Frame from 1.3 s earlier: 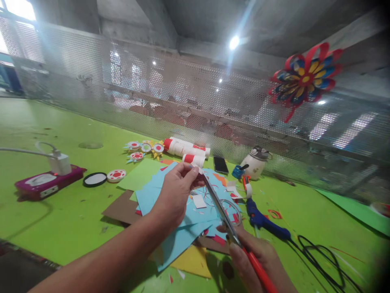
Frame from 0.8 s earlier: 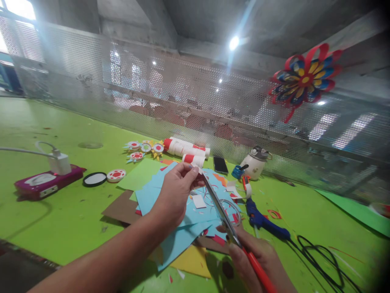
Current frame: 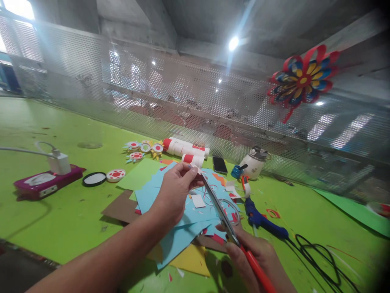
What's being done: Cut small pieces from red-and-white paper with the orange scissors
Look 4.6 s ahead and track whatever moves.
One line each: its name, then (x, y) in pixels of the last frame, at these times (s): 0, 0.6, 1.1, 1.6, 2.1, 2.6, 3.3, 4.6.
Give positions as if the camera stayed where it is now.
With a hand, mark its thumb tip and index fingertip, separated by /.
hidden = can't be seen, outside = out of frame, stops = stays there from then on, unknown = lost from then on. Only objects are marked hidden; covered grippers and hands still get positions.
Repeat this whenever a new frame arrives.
right hand: (225, 241)/(210, 231) (229, 240)/(210, 233) (233, 243)/(214, 240) (231, 244)/(216, 245) (231, 245)/(214, 241) (226, 252)/(210, 244) (230, 241)/(213, 234) (228, 244)/(211, 232)

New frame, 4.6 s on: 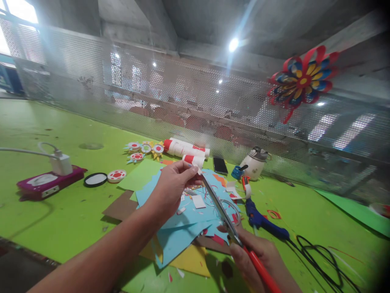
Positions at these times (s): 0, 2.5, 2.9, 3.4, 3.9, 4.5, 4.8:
orange-handled scissors: (234, 235) (236, 239) (232, 248) (234, 235) stops
left hand: (202, 167)/(198, 173) (201, 173)/(196, 176) (195, 169)/(190, 171) (199, 168)/(194, 171) (202, 168)/(199, 173) stops
right hand: (228, 244)/(212, 232) (236, 248)/(219, 251) (229, 262)/(207, 248) (233, 242)/(214, 239) (230, 243)/(212, 241) stops

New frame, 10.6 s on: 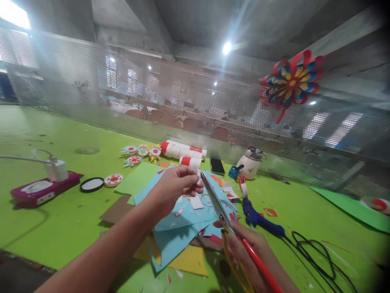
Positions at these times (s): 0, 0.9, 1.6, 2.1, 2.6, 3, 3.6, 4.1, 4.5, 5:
orange-handled scissors: (228, 230) (230, 224) (233, 216) (240, 212) (241, 210) (244, 209) (242, 214) (242, 213) (233, 217) (229, 225)
tiny red-and-white paper piece: (199, 174) (198, 178) (181, 202) (181, 200) (182, 209) (183, 199) hidden hidden hidden hidden
white-backed paper square: (196, 203) (196, 203) (196, 203) (196, 203) (196, 203) (196, 203) (196, 203) (198, 197) (187, 165) (193, 168)
left hand: (204, 177)/(199, 179) (201, 179)/(198, 183) (182, 206)/(181, 209) (179, 205)/(180, 205) (181, 210)/(180, 212) (185, 195)/(181, 200) (198, 205)/(192, 201) (195, 196)/(195, 194) (188, 167)/(186, 169) (193, 173)/(194, 173)
right hand: (226, 232)/(214, 231) (225, 226)/(223, 240) (229, 218)/(229, 234) (235, 218)/(241, 239) (236, 215)/(244, 237) (238, 212)/(235, 224) (233, 211)/(236, 227) (233, 212)/(234, 226) (226, 220)/(227, 232) (221, 228)/(215, 231)

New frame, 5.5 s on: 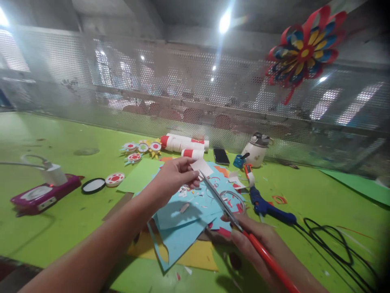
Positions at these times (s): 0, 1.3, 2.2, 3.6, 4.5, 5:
orange-handled scissors: (236, 225) (237, 225) (237, 223) (236, 224) (234, 225) (235, 214)
white-backed paper square: (202, 168) (206, 169) (207, 169) (207, 171) (209, 177) (201, 199)
left hand: (203, 174)/(201, 166) (205, 172)/(200, 175) (205, 173)/(201, 178) (205, 174)/(200, 179) (209, 180)/(202, 186) (208, 180)/(205, 184)
right hand: (229, 230)/(219, 233) (231, 230)/(216, 222) (231, 228)/(220, 232) (230, 227)/(218, 233) (226, 226)/(216, 227) (230, 215)/(224, 226)

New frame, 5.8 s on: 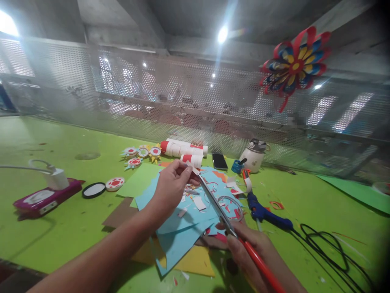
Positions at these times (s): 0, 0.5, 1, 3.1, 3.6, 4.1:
narrow white paper strip: (194, 169) (194, 169) (192, 169) (188, 183) stops
left hand: (196, 167)/(192, 172) (195, 167)/(191, 171) (193, 168)/(191, 171) (193, 179)/(189, 180) stops

